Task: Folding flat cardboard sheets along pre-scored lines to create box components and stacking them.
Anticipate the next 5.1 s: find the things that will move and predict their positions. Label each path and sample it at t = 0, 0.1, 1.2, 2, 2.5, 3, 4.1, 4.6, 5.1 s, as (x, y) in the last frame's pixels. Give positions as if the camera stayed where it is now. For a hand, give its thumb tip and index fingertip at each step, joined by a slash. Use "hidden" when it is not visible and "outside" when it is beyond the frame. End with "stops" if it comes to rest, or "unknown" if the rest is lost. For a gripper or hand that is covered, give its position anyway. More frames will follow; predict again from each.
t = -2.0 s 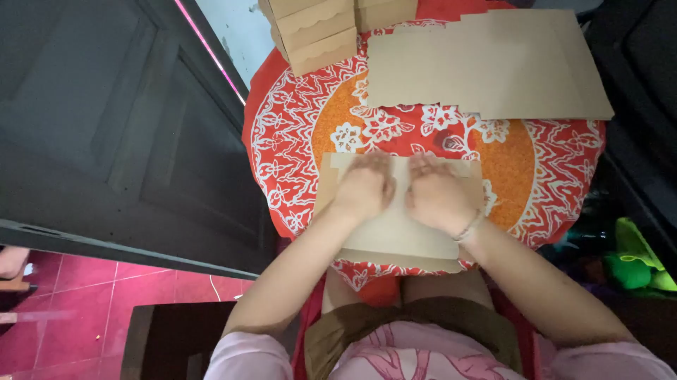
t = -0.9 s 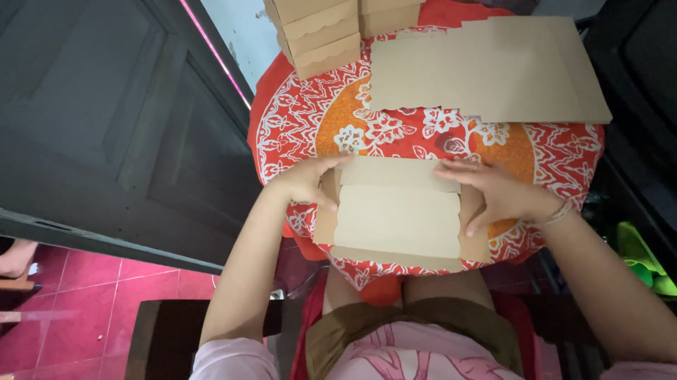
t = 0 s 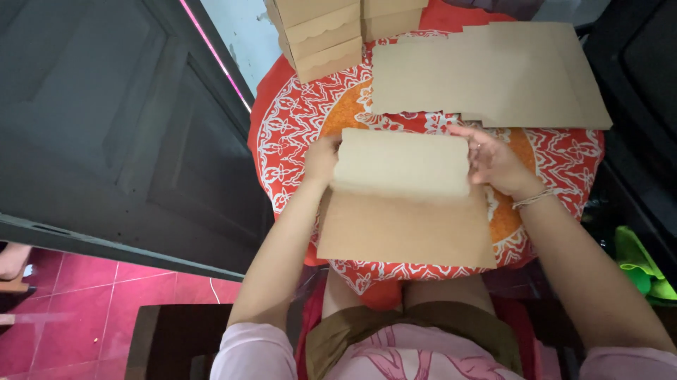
scallop-edged cardboard box blank: (405, 198) (406, 198) (402, 186) (400, 167) (404, 165) (402, 166) (406, 161) (396, 108) (412, 166)
left hand: (350, 145)/(350, 142) (349, 143)/(345, 140) (389, 280)/(399, 220) (378, 229)/(402, 212) (393, 257)/(383, 213) (402, 252)/(395, 215) (378, 235)/(317, 208) (370, 184)/(375, 140) (449, 199)/(430, 194)
right hand: (473, 183)/(455, 131) (455, 182)/(457, 127) (436, 194)/(435, 166) (449, 219)/(448, 186) (418, 268)/(430, 224) (403, 258)/(400, 222) (408, 220)/(405, 209) (427, 197)/(438, 155) (456, 241)/(453, 197)

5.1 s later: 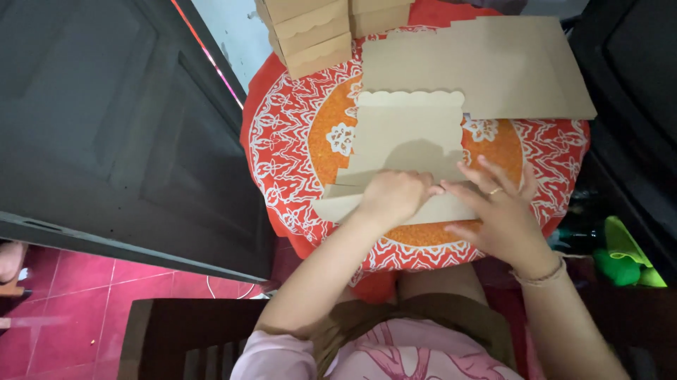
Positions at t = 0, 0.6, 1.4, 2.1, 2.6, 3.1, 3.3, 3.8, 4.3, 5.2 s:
scallop-edged cardboard box blank: (405, 158) (410, 176) (401, 167) (391, 151) (391, 150) (388, 151) (389, 150) (391, 149) (367, 181) (366, 170)
left hand: (441, 191)/(423, 186) (410, 256)/(387, 255) (412, 244)/(414, 205) (392, 265)/(376, 209) (403, 259)/(391, 206) (369, 254)/(345, 207) (370, 238)/(345, 193) (375, 234)/(357, 186) (386, 274)/(406, 272) (395, 233)/(393, 230)
right hand: (449, 232)/(445, 188) (461, 255)/(456, 259) (445, 247)/(426, 225) (411, 259)/(423, 206) (408, 257)/(408, 210) (437, 244)/(445, 200) (428, 224)/(441, 180) (412, 224)/(417, 180) (463, 204)/(461, 217) (424, 245)/(429, 230)

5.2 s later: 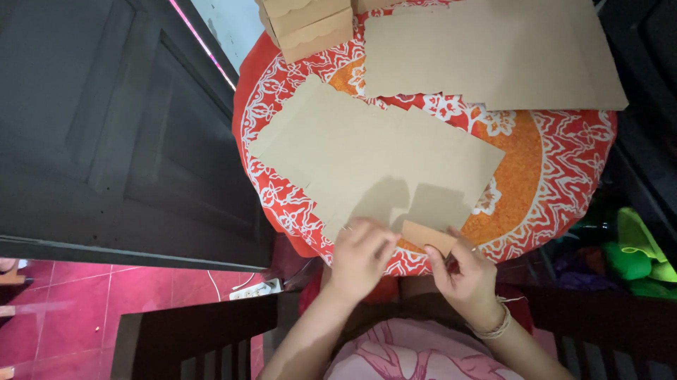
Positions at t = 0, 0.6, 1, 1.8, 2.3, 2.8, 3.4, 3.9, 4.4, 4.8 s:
scallop-edged cardboard box blank: (367, 168) (368, 167) (366, 168) (371, 168) (360, 166) (355, 161) (353, 160) (351, 161) (355, 160) (348, 165)
left hand: (398, 239)/(396, 236) (415, 274)/(418, 241) (421, 277)/(413, 236) (409, 251)/(402, 236) (375, 259)/(346, 222) (403, 263)/(402, 220) (370, 247)/(370, 207) (377, 242)/(384, 221) (393, 245)/(385, 218) (409, 272)/(391, 215)
right hand: (429, 250)/(435, 234) (431, 279)/(425, 256) (419, 286)/(419, 254) (454, 242)/(468, 223) (400, 225)/(385, 206) (426, 240)/(412, 217) (398, 269)/(396, 233) (398, 270)/(396, 234) (410, 239)/(438, 189) (386, 310)/(379, 255)

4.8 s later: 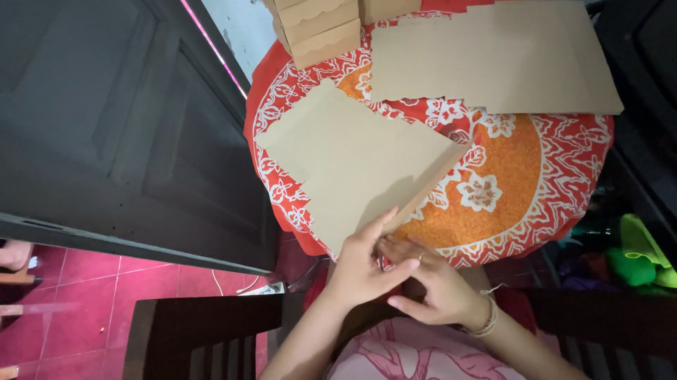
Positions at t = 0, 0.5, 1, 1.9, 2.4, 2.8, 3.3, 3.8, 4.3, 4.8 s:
scallop-edged cardboard box blank: (355, 161) (369, 179) (364, 173) (366, 172) (367, 172) (366, 173) (367, 171) (357, 162) stops
left hand: (412, 262)/(396, 209) (403, 281)/(428, 244) (422, 230)/(423, 175) (467, 215)/(447, 156) (470, 210)/(454, 157) (457, 180)/(432, 132) (467, 200)/(445, 149) (391, 166)/(395, 139) (389, 170)/(402, 142) (391, 172)/(402, 131)
right hand: (389, 300)/(384, 248) (470, 190)/(505, 159) (440, 189)/(436, 171) (456, 205)/(476, 172) (459, 211)/(475, 165) (460, 189)/(470, 164) (482, 139)/(497, 114) (428, 145)/(453, 94) (423, 156)/(442, 107) (429, 141)/(447, 108)

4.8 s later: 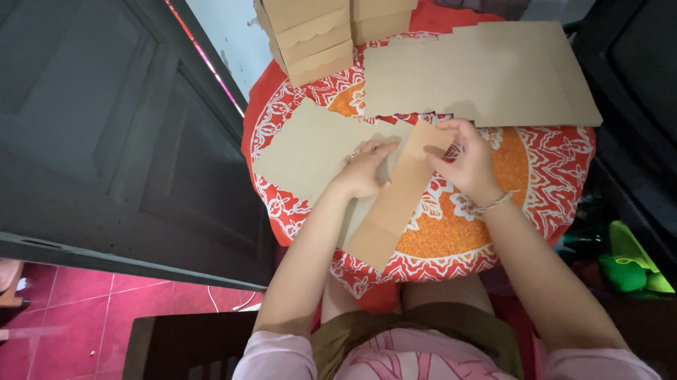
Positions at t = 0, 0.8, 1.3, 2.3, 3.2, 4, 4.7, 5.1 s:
scallop-edged cardboard box blank: (352, 175) (354, 172) (354, 173) (353, 172) (350, 171) (350, 170) (358, 170) (366, 182)
left hand: (388, 184)/(397, 145) (412, 190)/(424, 159) (422, 188)/(413, 152) (420, 182)/(415, 149) (399, 173)/(387, 144) (402, 167)/(390, 129) (427, 257)/(435, 203) (446, 290)/(449, 236)
right hand: (424, 154)/(440, 123) (420, 190)/(422, 160) (422, 190)/(434, 163) (418, 200)/(432, 157) (415, 198)/(436, 161) (448, 162)/(447, 154) (456, 159)/(451, 152) (458, 171)/(494, 129)

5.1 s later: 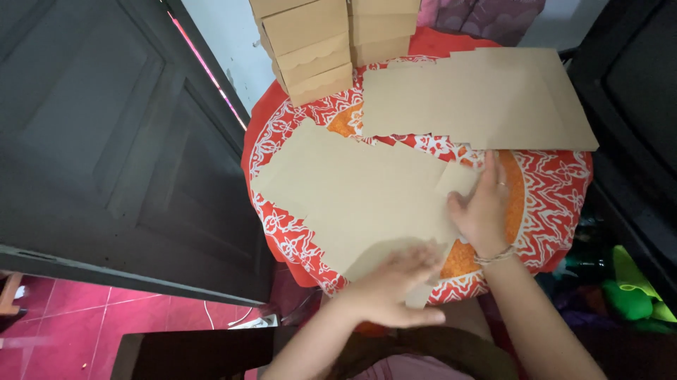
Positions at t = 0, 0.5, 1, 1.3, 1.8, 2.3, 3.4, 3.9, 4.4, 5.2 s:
scallop-edged cardboard box blank: (363, 203) (366, 206) (368, 206) (366, 204) (366, 202) (364, 202) (365, 204) (363, 203) (343, 198) (365, 205)
left hand: (440, 317)/(444, 259) (412, 208)/(403, 173) (409, 199)/(395, 159) (409, 199)/(397, 182) (413, 208)/(408, 174) (410, 202)/(413, 176) (404, 213)/(414, 175) (418, 201)/(411, 170) (386, 167)/(386, 157) (359, 176)/(361, 166)
right hand: (455, 193)/(490, 153) (410, 178)/(432, 153) (416, 182)/(417, 156) (417, 211)/(408, 185) (407, 212)/(415, 187) (403, 228)/(415, 185) (437, 200)/(470, 166) (496, 152)/(460, 180) (392, 200)/(413, 153) (390, 197)/(395, 163)

